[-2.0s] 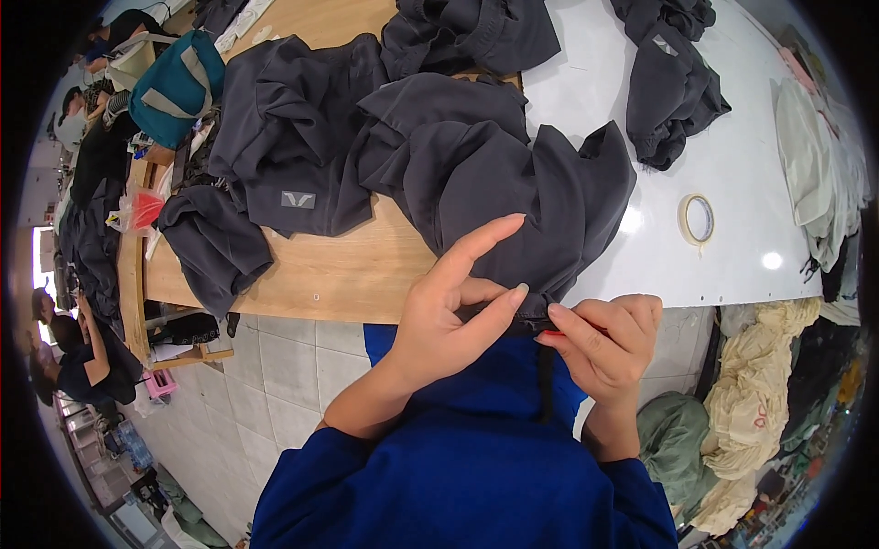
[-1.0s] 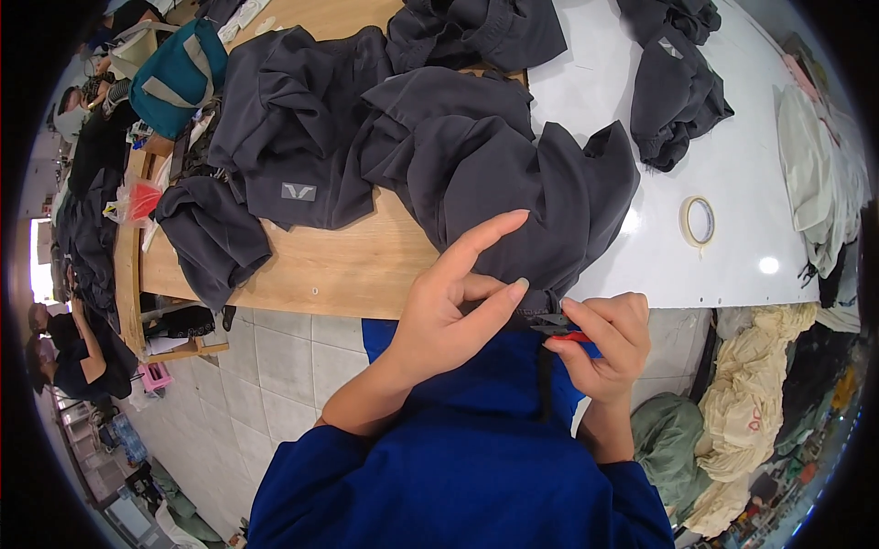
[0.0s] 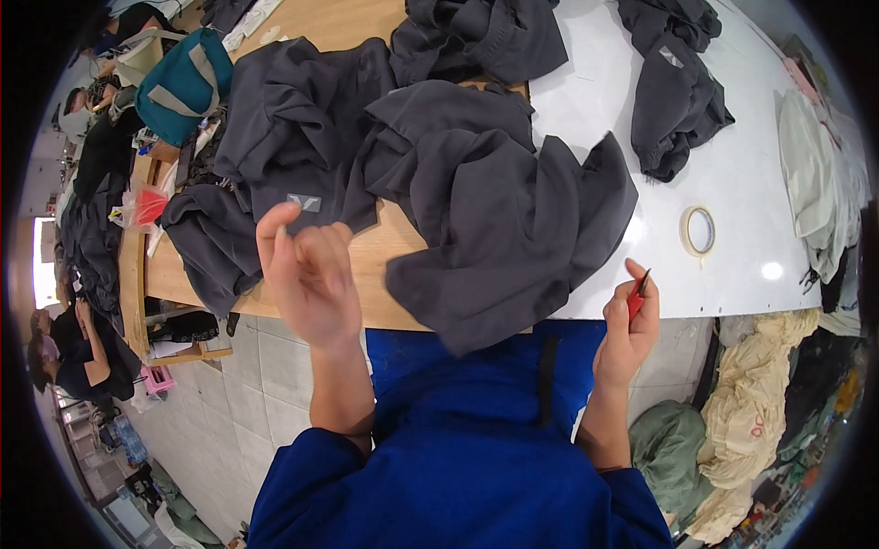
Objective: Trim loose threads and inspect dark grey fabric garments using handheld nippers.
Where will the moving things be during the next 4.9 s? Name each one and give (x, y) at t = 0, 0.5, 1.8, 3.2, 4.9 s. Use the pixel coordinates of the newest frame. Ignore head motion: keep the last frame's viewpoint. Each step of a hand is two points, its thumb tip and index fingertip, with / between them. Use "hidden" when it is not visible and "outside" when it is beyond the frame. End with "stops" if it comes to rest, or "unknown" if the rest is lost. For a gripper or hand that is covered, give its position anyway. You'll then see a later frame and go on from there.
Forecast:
red-handled thread nippers: (636, 299) (610, 270) (575, 348) (578, 352) (588, 290)
dark grey shorts: (511, 240) (526, 234) (526, 229) stops
left hand: (294, 239)/(308, 204) (478, 255)/(454, 207) (449, 203)/(486, 204) (521, 307)/(484, 217) (526, 317)/(531, 230)
right hand: (616, 296)/(622, 267) (612, 255)/(598, 241) (541, 336)/(563, 312) (530, 324)/(540, 307) (589, 258)/(569, 242)

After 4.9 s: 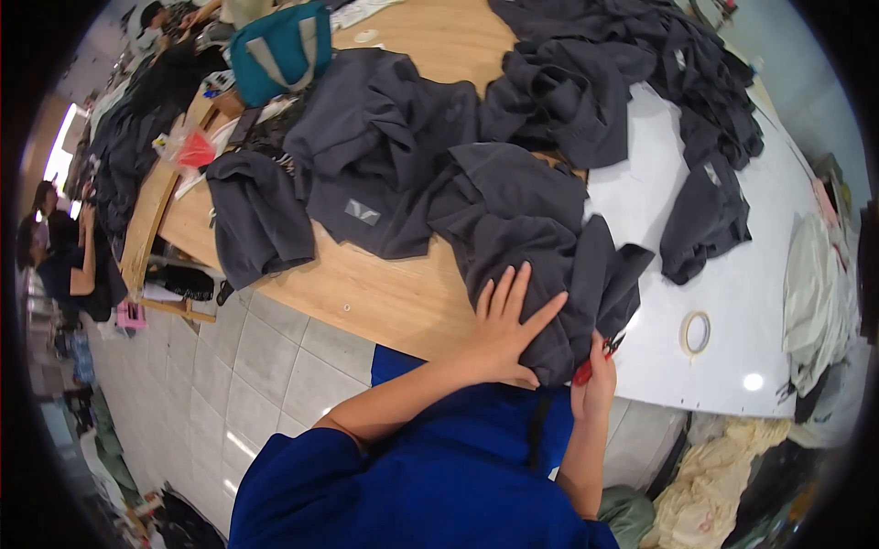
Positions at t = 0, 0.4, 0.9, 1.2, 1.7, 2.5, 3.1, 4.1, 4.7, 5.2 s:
red-handled thread nippers: (593, 362) (649, 374) (620, 368) (612, 349) (585, 359) (603, 340) (613, 358) (584, 376) (570, 370) (572, 366)
dark grey shorts: (556, 295) (535, 306) (379, 97) stops
dark grey shorts: (505, 188) (505, 188) (505, 188) (512, 227) (534, 303) (520, 314) (539, 308) (535, 335) (524, 337) (527, 336)
left hand: (534, 374)/(562, 299) (493, 235)/(492, 220) (361, 102)/(353, 112) (503, 262)/(492, 234) (503, 272)/(531, 309) (480, 261)/(473, 225) (502, 261)/(508, 224) (550, 353)/(536, 341) (547, 355)/(526, 346) (551, 354)/(527, 345)
right hand: (601, 335)/(587, 318) (666, 362)/(649, 337) (624, 347)/(611, 343) (615, 330)/(600, 321) (556, 349)/(561, 327) (590, 336)/(589, 316) (606, 345)/(608, 325) (570, 377)/(581, 353) stops

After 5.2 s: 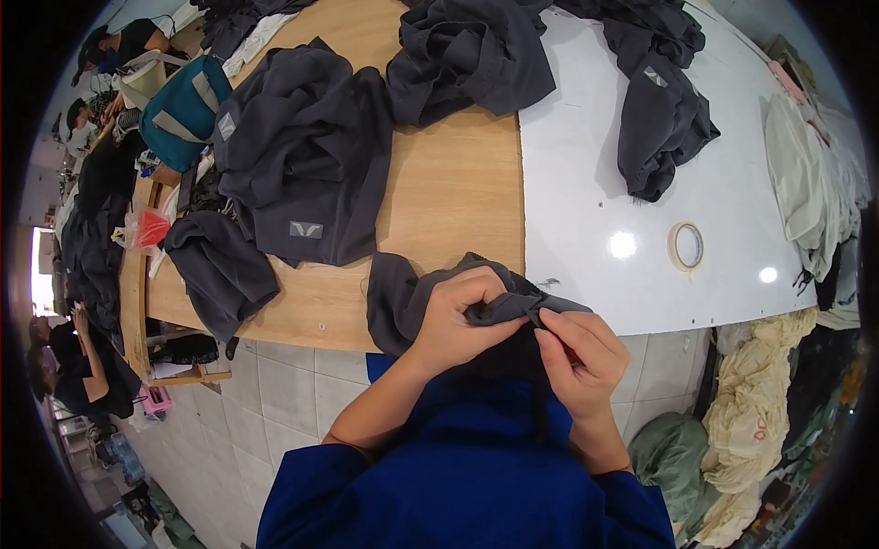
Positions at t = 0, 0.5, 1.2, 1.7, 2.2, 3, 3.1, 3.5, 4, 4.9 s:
red-handled thread nippers: (543, 327) (592, 328) (576, 349) (578, 329) (574, 336) (606, 302) (601, 322) (597, 318) (579, 327) (567, 337)
left hand: (519, 318)/(490, 316) (512, 325)/(489, 314) (529, 324)/(514, 295) (518, 318)/(519, 301) (520, 322)/(519, 309) (502, 319)/(503, 302) (484, 314)/(487, 292) (454, 302)/(455, 282) (463, 296)/(466, 276) (513, 311)/(510, 304)
right hand: (540, 335)/(549, 314) (558, 308)/(556, 301) (558, 329)/(562, 320) (560, 338)/(580, 298) (556, 331)/(569, 317) (596, 313)/(609, 291) (576, 327)/(589, 298) (574, 312)/(577, 289) (557, 329)/(569, 307) (552, 336)/(561, 304)

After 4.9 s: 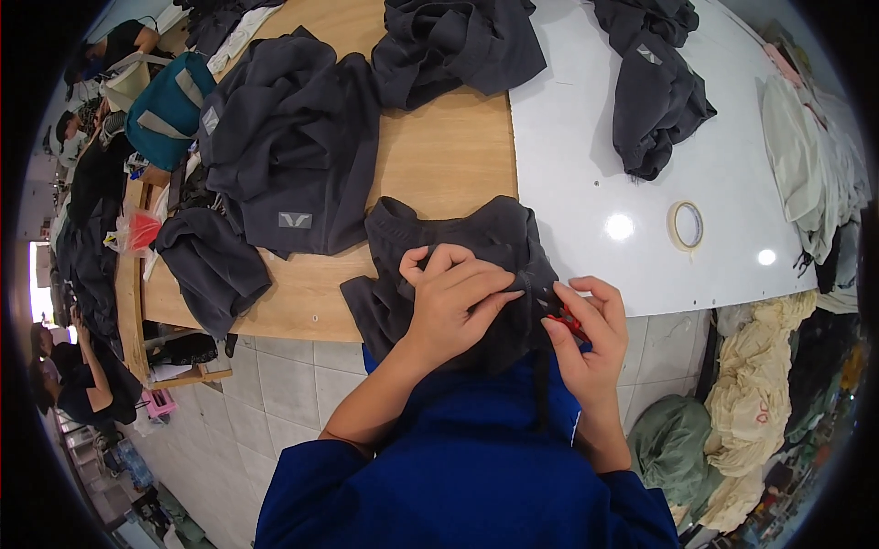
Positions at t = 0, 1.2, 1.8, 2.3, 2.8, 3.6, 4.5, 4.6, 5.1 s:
red-handled thread nippers: (567, 321) (550, 270) (548, 294) (520, 288) (522, 292) (522, 293) (531, 303) (533, 303) (524, 296)
left hand: (511, 295)/(507, 288) (495, 309)/(496, 296) (491, 275)/(496, 266) (494, 293)/(500, 277) (497, 299)/(500, 289) (496, 302)/(497, 293) (498, 301)/(489, 300) stops
right hand: (552, 320)/(561, 287) (528, 274)/(538, 249) (533, 290)/(538, 263) (519, 295)/(527, 269) (526, 299)/(532, 277) stops

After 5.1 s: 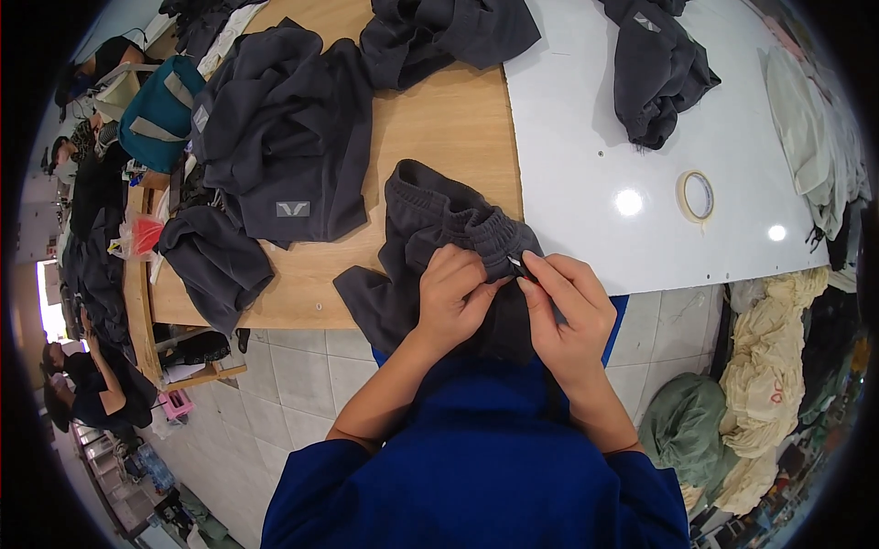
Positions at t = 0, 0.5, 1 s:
red-handled thread nippers: (526, 272) (555, 285) (528, 281)

